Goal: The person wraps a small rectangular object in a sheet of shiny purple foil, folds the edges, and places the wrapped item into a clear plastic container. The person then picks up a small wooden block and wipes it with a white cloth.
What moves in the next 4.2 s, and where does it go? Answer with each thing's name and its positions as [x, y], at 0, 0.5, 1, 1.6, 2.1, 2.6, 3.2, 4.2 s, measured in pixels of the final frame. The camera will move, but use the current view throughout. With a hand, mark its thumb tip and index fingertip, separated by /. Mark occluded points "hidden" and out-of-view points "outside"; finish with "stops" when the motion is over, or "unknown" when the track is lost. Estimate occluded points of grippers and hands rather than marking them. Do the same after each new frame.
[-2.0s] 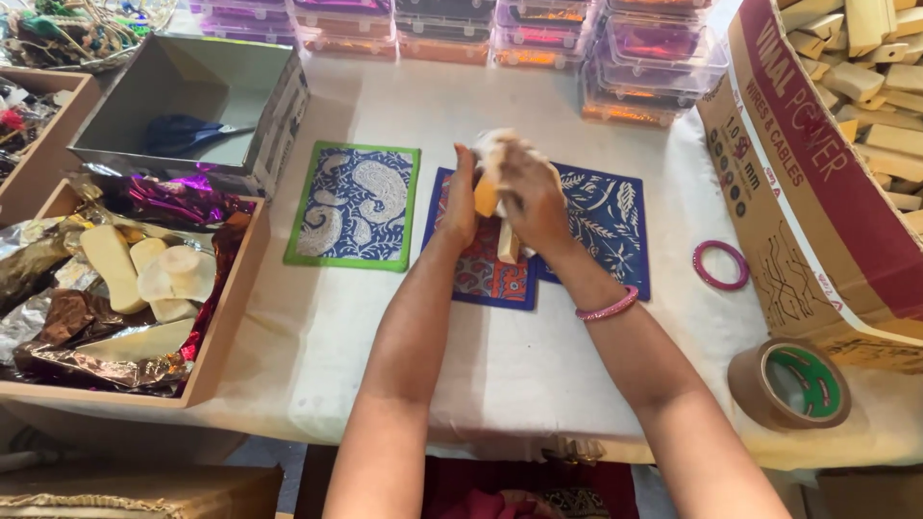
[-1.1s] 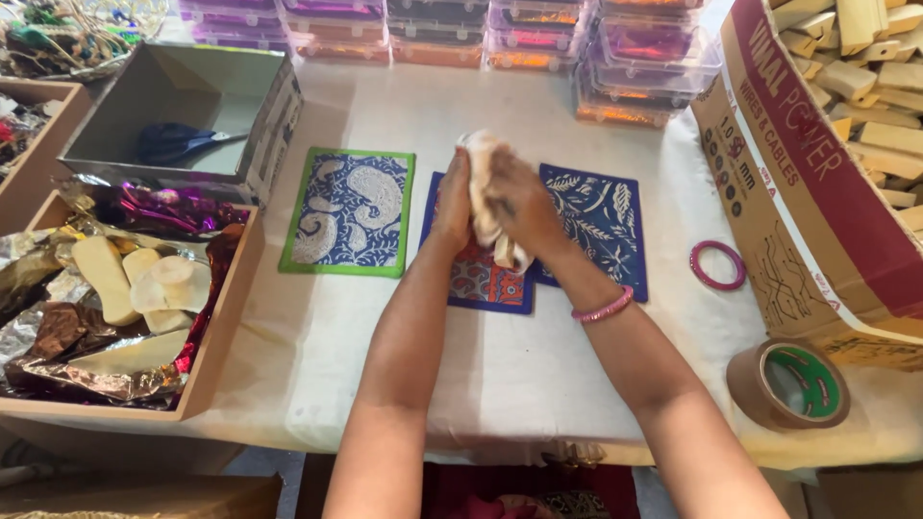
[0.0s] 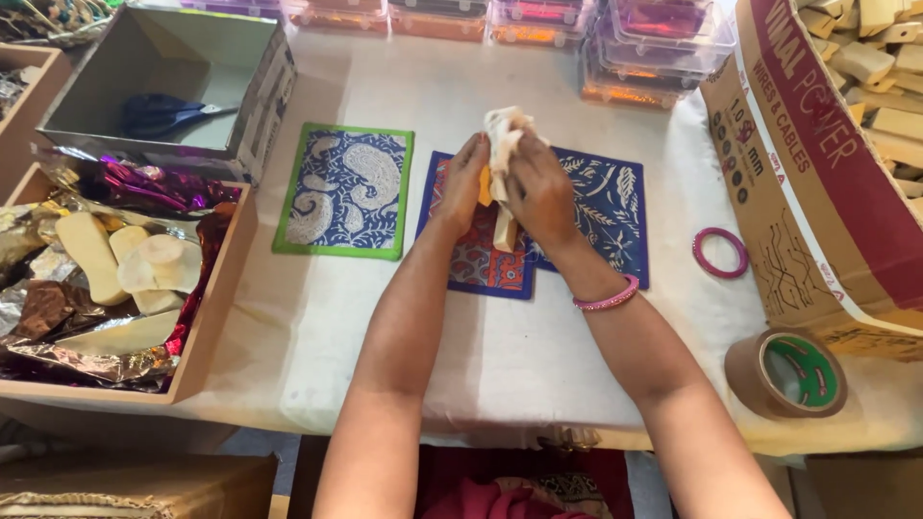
white cloth: [503, 140] [503, 148] [553, 171] [544, 193] [494, 181] [527, 152] [549, 153] [510, 191]
small wooden block: [485, 185] [487, 184] [502, 147] [531, 146] [498, 139] [490, 153] [522, 159] [463, 144]
small wooden block: [505, 228] [505, 228] [505, 228] hidden hidden [503, 190] [534, 188] [494, 157]
left hand: [483, 140]/[497, 133] [481, 147]/[501, 131] [494, 148]/[506, 127] [525, 160]/[520, 137] [482, 136]/[492, 113] [482, 136]/[490, 114] [512, 184]/[521, 128] [493, 153]/[469, 127]
right hand: [507, 170]/[512, 158] [493, 187]/[498, 165] [557, 149]/[562, 131] [521, 155]/[538, 131] [497, 200]/[497, 196] [526, 173]/[522, 165] [562, 163]/[553, 142] [488, 182]/[507, 156]

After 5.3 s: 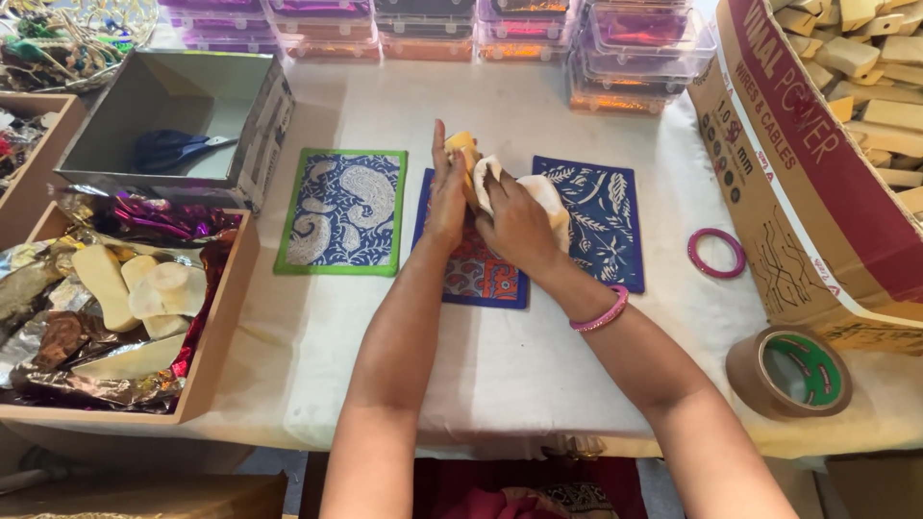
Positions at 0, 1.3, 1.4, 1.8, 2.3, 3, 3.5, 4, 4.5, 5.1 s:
white cloth: [522, 195] [534, 151] [537, 167] [503, 164] [521, 170] [522, 162] [510, 162] [470, 202] [476, 193] [483, 183]
small wooden block: [459, 150] [522, 172] [520, 169] hidden hidden hidden [490, 205] [469, 149] stops
small wooden block: [470, 161] hidden hidden hidden hidden hidden hidden [482, 150] stops
left hand: [452, 149]/[438, 119] [526, 192]/[515, 148] [524, 189]/[515, 146] [482, 169]/[494, 156] [506, 173]/[508, 143] [511, 183]/[515, 153] [502, 183]/[504, 147] [453, 150]/[474, 138] [459, 162]/[478, 147] [463, 163]/[479, 143]
right hand: [481, 217]/[486, 173] [534, 177]/[533, 158] [542, 153]/[535, 139] [503, 192]/[497, 168] [528, 174]/[533, 148] [524, 180]/[525, 154] [515, 185]/[516, 166] [465, 237]/[471, 210] [484, 208]/[486, 173] [482, 199]/[487, 164]

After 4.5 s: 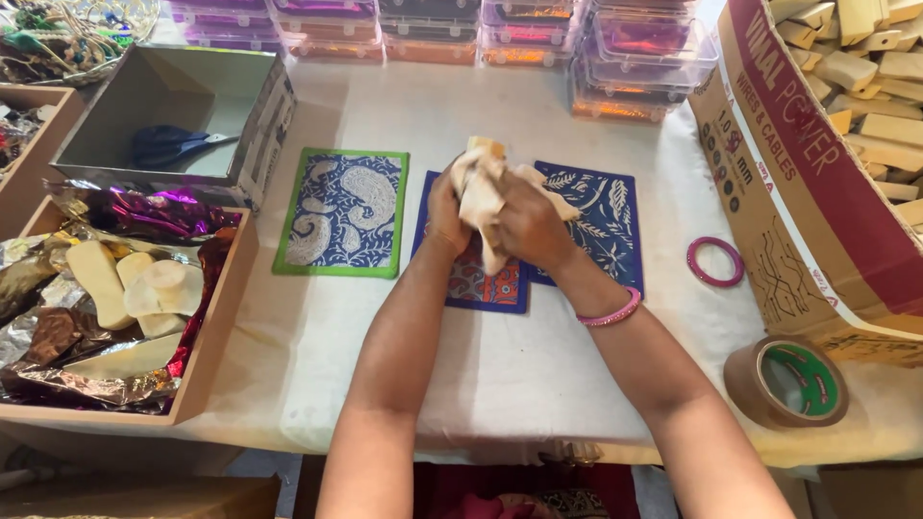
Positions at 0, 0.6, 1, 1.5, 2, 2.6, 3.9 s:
white cloth: [480, 195] [488, 185] [474, 201] [497, 194] [491, 188] [531, 162] [546, 152]
small wooden block: [479, 148] [478, 150] [477, 150] [470, 173] [471, 162] [483, 175] [496, 161]
small wooden block: [493, 151] [492, 151] [492, 151] [484, 157] [485, 171] [486, 188] [507, 162]
left hand: [464, 164]/[483, 149] [467, 165]/[483, 145] [464, 165]/[474, 135] [461, 164]/[471, 140] [459, 159]/[473, 137] [485, 161]/[483, 151] [509, 181]/[483, 138]
right hand: [487, 210]/[491, 175] [486, 201]/[492, 166] [478, 218]/[483, 194] [498, 191]/[507, 176] [479, 211]/[490, 192] [505, 183]/[526, 155] [547, 185]/[539, 161]

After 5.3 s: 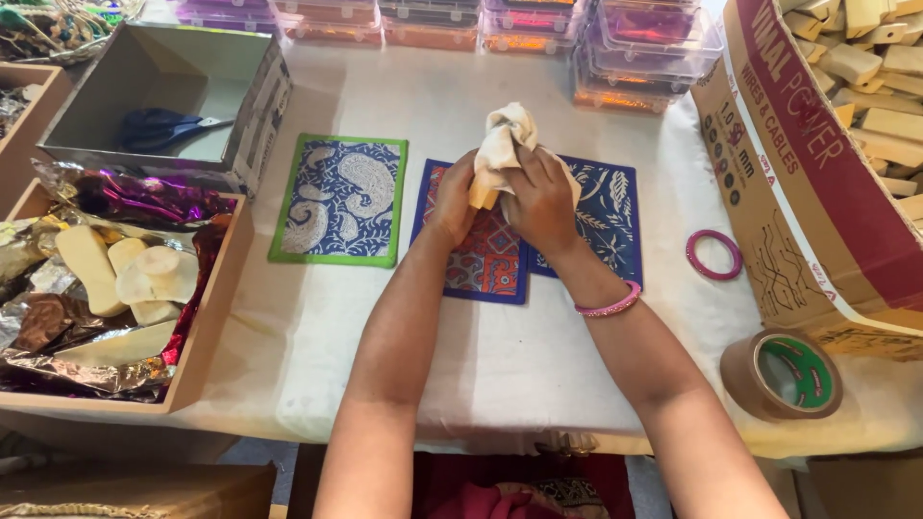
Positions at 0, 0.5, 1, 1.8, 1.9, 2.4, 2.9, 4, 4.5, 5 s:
white cloth: [503, 147] [475, 172] [489, 164] [490, 154] [488, 158] [487, 169] [473, 190] [540, 161] [512, 172] [500, 165]
small wooden block: [479, 195] [483, 134] hidden hidden hidden hidden [492, 148] [515, 174] [475, 174] [478, 201]
small wooden block: [489, 198] [498, 137] hidden hidden hidden hidden [505, 152] hidden hidden hidden
left hand: [473, 154]/[495, 143] [458, 155]/[484, 146] [469, 156]/[490, 144] [462, 151]/[486, 142] [466, 152]/[487, 139] [469, 157]/[493, 157] [468, 147]/[495, 162] [521, 183]/[505, 149] [484, 158]/[459, 126] [472, 155]/[493, 137]
right hand: [506, 188]/[496, 169] [498, 201]/[491, 194] [499, 197]/[492, 186] [494, 200]/[486, 176] [496, 202]/[486, 181] [500, 202]/[490, 192] [499, 210]/[496, 212] [541, 157]/[543, 143] [507, 218]/[516, 211] [501, 200]/[500, 186]

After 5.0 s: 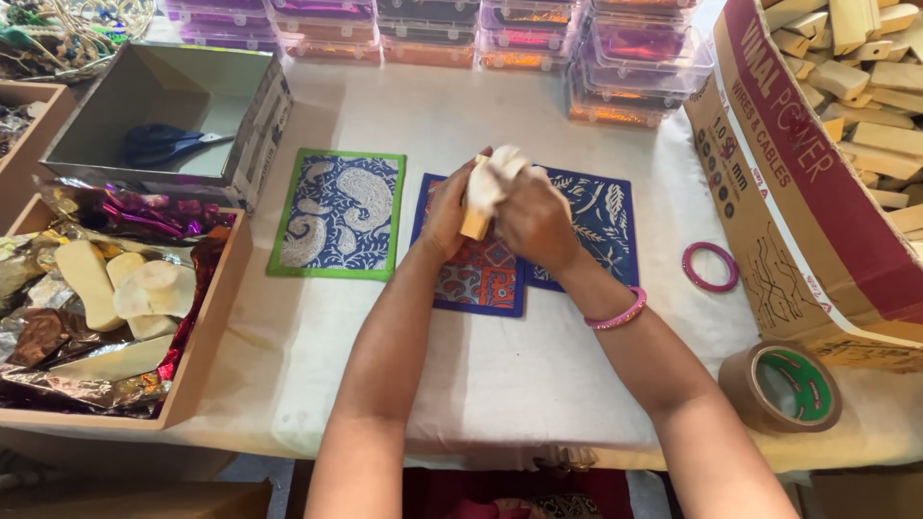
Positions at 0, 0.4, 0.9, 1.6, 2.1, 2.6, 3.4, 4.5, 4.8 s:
white cloth: [496, 176] [496, 176] [494, 186] [517, 170] [524, 174] [526, 183] [486, 196] [497, 200] [509, 173]
small wooden block: [475, 211] [472, 202] [466, 187] [488, 211] [489, 215] [488, 218] hidden [456, 184] [476, 224]
left hand: [469, 166]/[489, 148] [471, 166]/[491, 147] [452, 165]/[465, 138] [489, 178]/[499, 164] [500, 184]/[510, 179] [500, 183]/[508, 175] [464, 168]/[486, 143] [444, 160]/[461, 136] [481, 176]/[492, 144]
right hand: [498, 210]/[496, 196] [499, 218]/[500, 213] [500, 222]/[495, 216] [514, 192]/[517, 173] [510, 188]/[523, 176] [508, 199]/[529, 179] [466, 268]/[474, 238] [477, 227]/[486, 224] [488, 202]/[500, 179]

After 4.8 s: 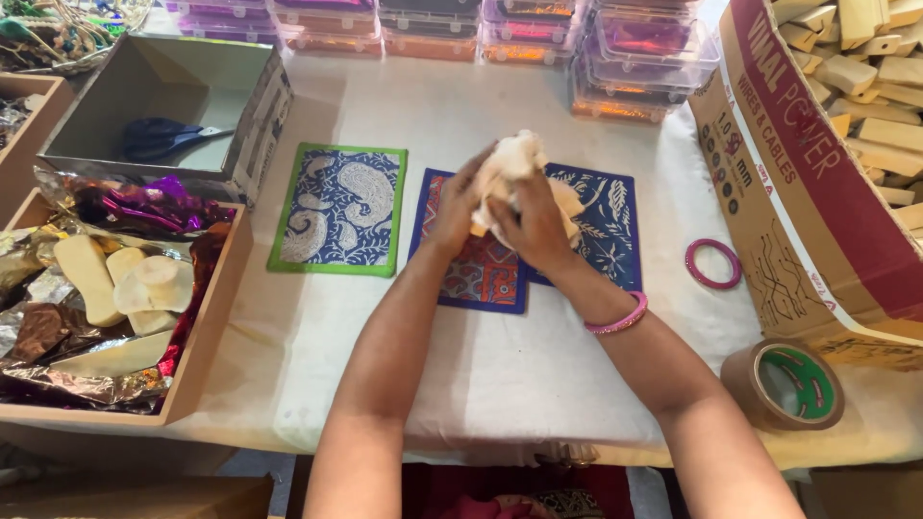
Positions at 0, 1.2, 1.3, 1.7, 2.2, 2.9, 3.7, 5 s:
white cloth: [512, 170] [525, 161] [504, 173] [538, 183] [535, 183] [538, 178] [556, 157] [534, 179]
small wooden block: [479, 222] [505, 208] [493, 140] [515, 215] [515, 180] [510, 193] [500, 185] [485, 160]
small wooden block: hidden hidden hidden hidden hidden hidden [505, 200] [496, 162]
left hand: [485, 173]/[496, 141] [511, 183]/[512, 167] [483, 164]/[500, 153] [518, 189]/[528, 171] [517, 198]/[513, 146] [511, 179]/[519, 155] [516, 185]/[511, 172] [468, 163]/[473, 139]
right hand: [491, 200]/[504, 176] [515, 193]/[513, 167] [491, 221]/[486, 207] [549, 163]/[543, 154] [546, 166]/[540, 156] [536, 180]/[537, 158] [546, 184]/[551, 162] [517, 221]/[523, 205]

